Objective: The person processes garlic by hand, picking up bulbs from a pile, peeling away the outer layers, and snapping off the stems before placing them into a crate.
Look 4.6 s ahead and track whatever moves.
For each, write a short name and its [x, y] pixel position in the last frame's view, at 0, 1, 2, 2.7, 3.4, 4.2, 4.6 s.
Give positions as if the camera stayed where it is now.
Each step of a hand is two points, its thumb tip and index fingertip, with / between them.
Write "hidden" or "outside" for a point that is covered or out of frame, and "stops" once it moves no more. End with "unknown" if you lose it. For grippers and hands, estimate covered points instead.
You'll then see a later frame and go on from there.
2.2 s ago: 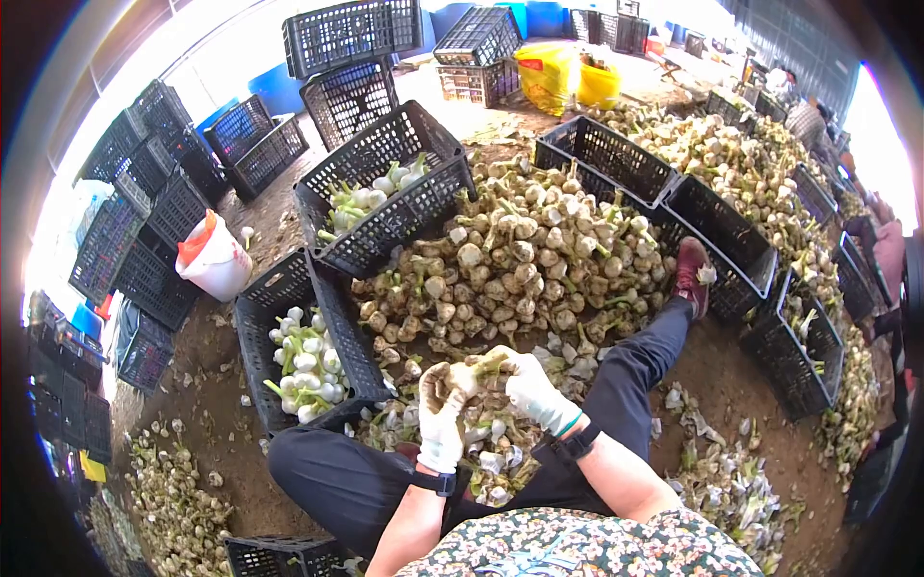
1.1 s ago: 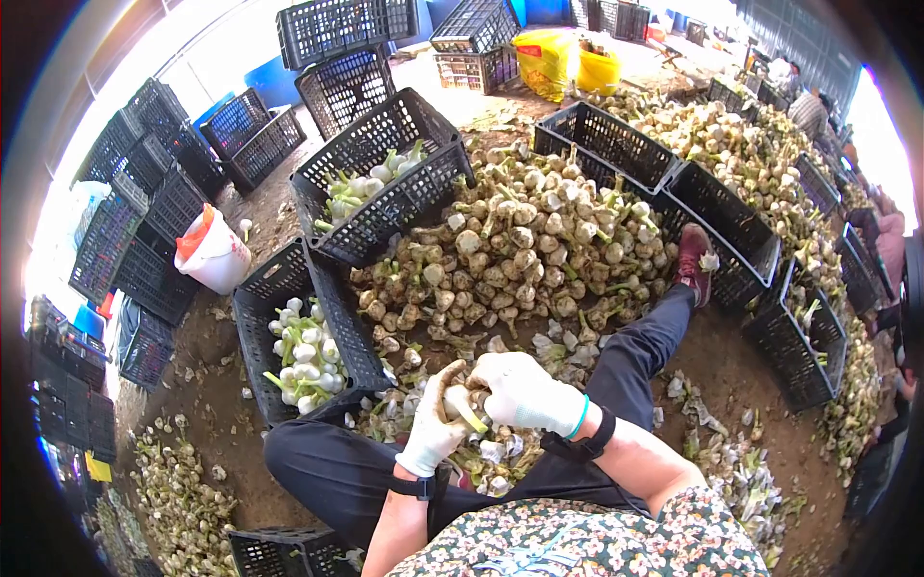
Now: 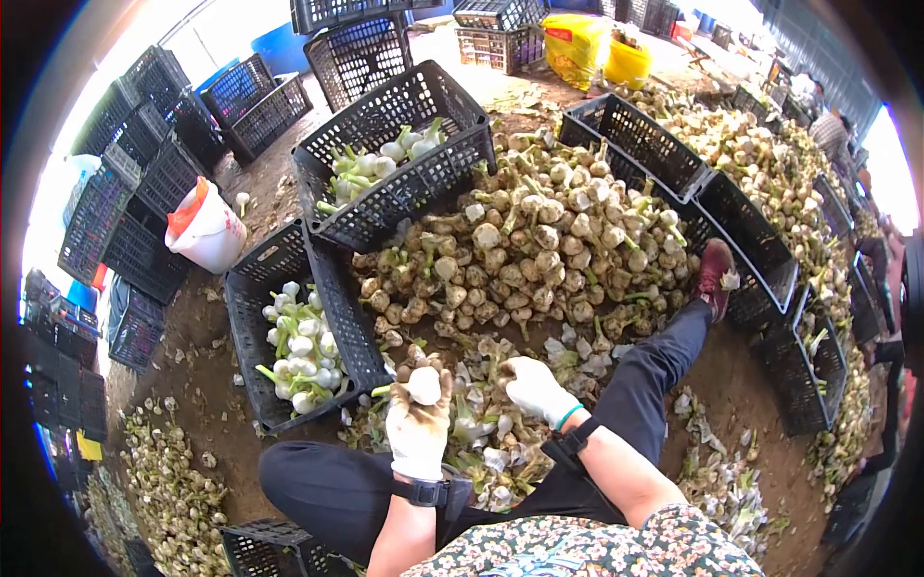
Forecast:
garlic bulb with stem: hidden [451, 363] [468, 398] [464, 416] [458, 401] stops
left hand: [380, 386]/[399, 368] [463, 379]/[435, 352] [466, 398]/[465, 372] [482, 428]/[445, 365] [470, 403]/[444, 373] [464, 392]/[435, 380] [464, 397]/[445, 383]
right hand: [502, 380]/[503, 367] [468, 358]/[465, 345] [507, 393]/[486, 379] [538, 366]/[543, 346] [491, 404]/[487, 389] [481, 405]/[473, 388] [485, 406]/[484, 388]

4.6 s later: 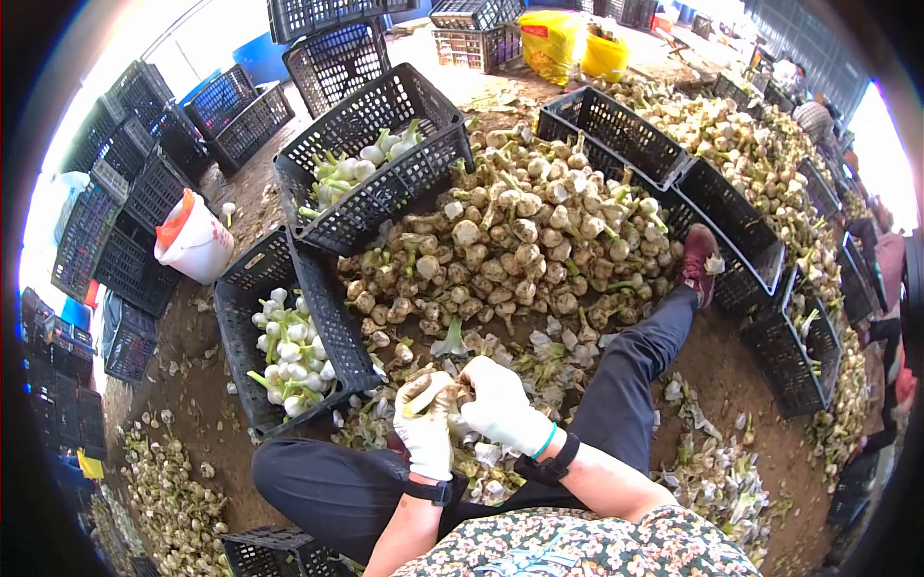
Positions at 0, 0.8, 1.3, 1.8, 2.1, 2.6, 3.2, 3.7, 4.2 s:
garlic bulb with stem: hidden [522, 231] [458, 348] [467, 390] [467, 392] [468, 399] [456, 409] [466, 416] [452, 396]
left hand: [446, 390]/[428, 377] [296, 360]/[326, 325] [460, 353]/[445, 323] [494, 408]/[461, 366] [479, 411]/[452, 368] [456, 404]/[453, 366] [476, 430]/[451, 376] [479, 433]/[458, 378] [452, 398]/[438, 377]
right hand: [468, 398]/[466, 380] [519, 245]/[532, 223] [472, 360]/[473, 325] [475, 392]/[469, 372] [490, 399]/[480, 378] [497, 397]/[490, 386] [494, 399]/[495, 366] [488, 412]/[487, 397] [475, 405]/[478, 386]

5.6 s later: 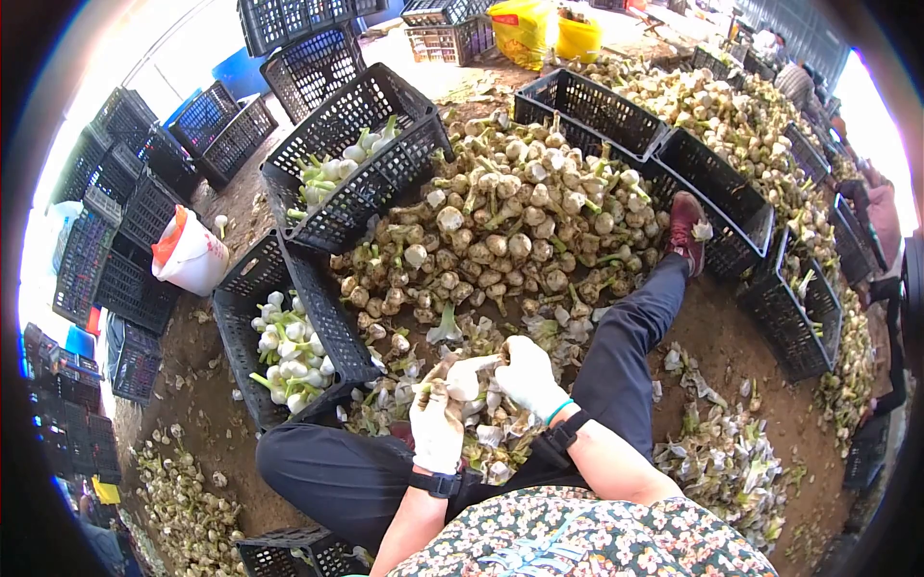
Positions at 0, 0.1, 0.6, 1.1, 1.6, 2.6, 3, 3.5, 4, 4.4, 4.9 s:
garlic bulb with stem: hidden hidden hidden [485, 309] [462, 356] [461, 367] [466, 377] [467, 373] [438, 376] [448, 373] [449, 367]
left hand: [434, 381]/[440, 368] [415, 380]/[425, 361] [305, 371]/[331, 342] [432, 347]/[443, 341] [478, 372]/[450, 334] [442, 367]/[454, 353] [471, 376]/[454, 356] [471, 382]/[456, 350] [453, 382]/[437, 349] [465, 386]/[437, 352] [457, 382]/[440, 357]
right hand: [502, 364]/[508, 352] [510, 371]/[517, 363] [510, 330]/[512, 317] [489, 311]/[481, 297] [459, 358]/[458, 340] [488, 365]/[479, 344] [484, 357]/[478, 350] [495, 341]/[485, 339] [510, 336]/[502, 330] [479, 378]/[473, 358] [480, 375]/[472, 357]

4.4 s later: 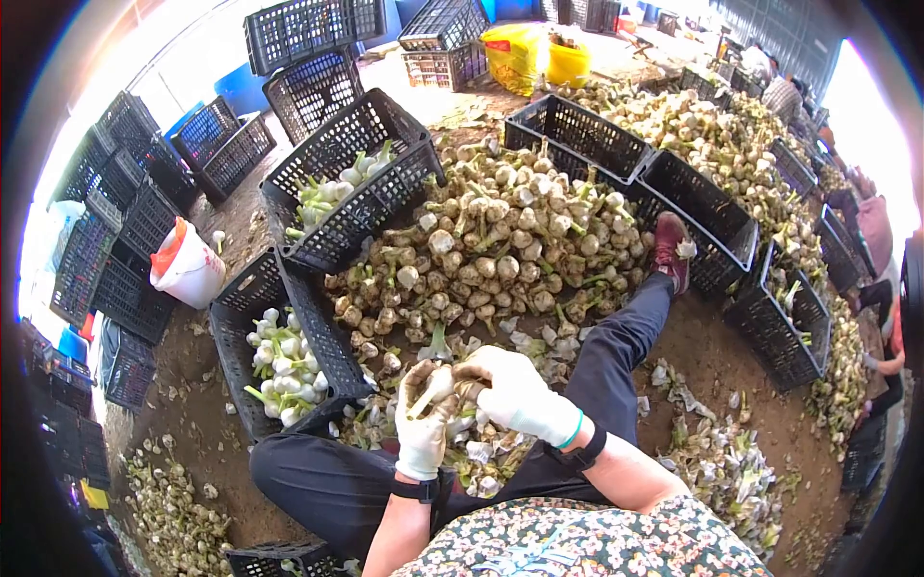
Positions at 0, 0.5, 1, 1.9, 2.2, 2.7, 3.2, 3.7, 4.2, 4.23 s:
garlic bulb with stem: [437, 384] [438, 379] [428, 385] [286, 354] hidden hidden hidden hidden hidden hidden
left hand: [453, 396]/[427, 365] [446, 392]/[430, 369] [397, 390]/[402, 370] [297, 384]/[315, 359] [356, 388]/[362, 378] [430, 372]/[424, 359] [452, 389]/[409, 364] [430, 385]/[416, 363] [449, 385]/[432, 363] [452, 388]/[431, 362]
right hand: [467, 388]/[461, 370] [468, 386]/[460, 369] [494, 364]/[499, 350] [472, 374]/[467, 362] [475, 363]/[475, 354] [449, 389]/[437, 365] [433, 363]/[432, 354] [464, 374]/[453, 356] [468, 369]/[458, 363] [468, 370]/[459, 364]

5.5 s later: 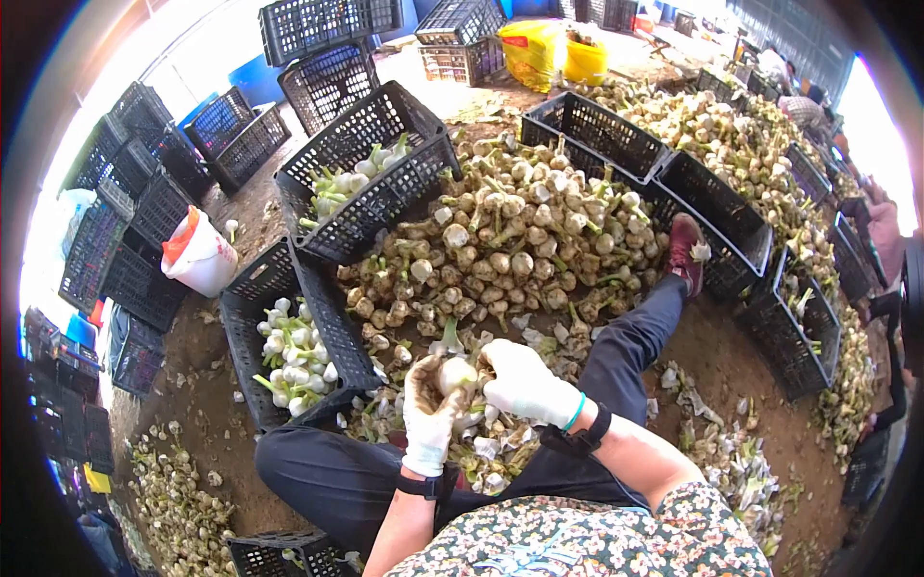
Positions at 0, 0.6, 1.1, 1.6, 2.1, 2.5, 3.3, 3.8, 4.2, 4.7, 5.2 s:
garlic bulb with stem: [456, 376] [436, 372] [441, 371] [403, 361] hidden hidden hidden hidden hidden hidden hidden
garlic bulb with stem: hidden hidden hidden hidden [447, 297] [443, 346] [456, 371] stops
left hand: [468, 393]/[441, 360] [428, 379]/[422, 369] [431, 374]/[425, 365] [367, 362]/[382, 342] [367, 361]/[382, 352] [446, 352]/[440, 337] [464, 380]/[447, 348] [471, 389]/[444, 360] [474, 390]/[442, 362] [474, 392]/[447, 366] [457, 377]/[445, 355]
right hand: [486, 384]/[487, 371] [500, 357]/[505, 346] [483, 361]/[485, 354] [510, 377]/[509, 372] [453, 300]/[447, 289] [462, 358]/[463, 353] [469, 369]/[453, 354] [455, 367]/[452, 355] [466, 375]/[455, 359] [473, 376]/[462, 359] [475, 379]/[473, 364]

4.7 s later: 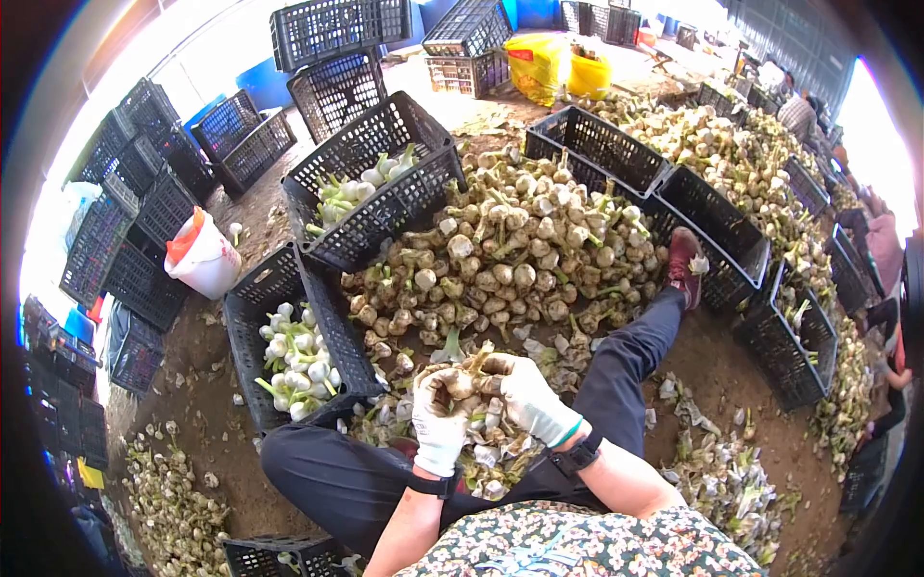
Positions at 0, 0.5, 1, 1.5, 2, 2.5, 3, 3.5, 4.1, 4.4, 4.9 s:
garlic bulb with stem: [458, 382] [461, 378] [458, 378] [463, 382] [456, 382] [447, 380] [434, 381] hidden hidden hidden hidden
garlic bulb with stem: hidden hidden hidden hidden hidden hidden hidden [451, 283] [456, 355] [451, 369] [459, 378]
left hand: [478, 398]/[453, 372] [462, 383]/[451, 362] [463, 388]/[448, 359] [476, 398]/[457, 362] [458, 383]/[441, 360] [441, 384]/[435, 371] [417, 379]/[420, 363] [360, 361]/[369, 345] [471, 374]/[444, 342] [473, 387]/[444, 353] [448, 383]/[449, 358]
right hand: [478, 383]/[468, 367] [480, 386]/[478, 372] [503, 359]/[496, 347] [484, 388]/[478, 372] [482, 379]/[477, 371] [476, 383]/[474, 368] [513, 379]/[509, 361] [454, 297]/[456, 276] [456, 348]/[453, 340] [468, 364]/[457, 351] [488, 379]/[473, 352]

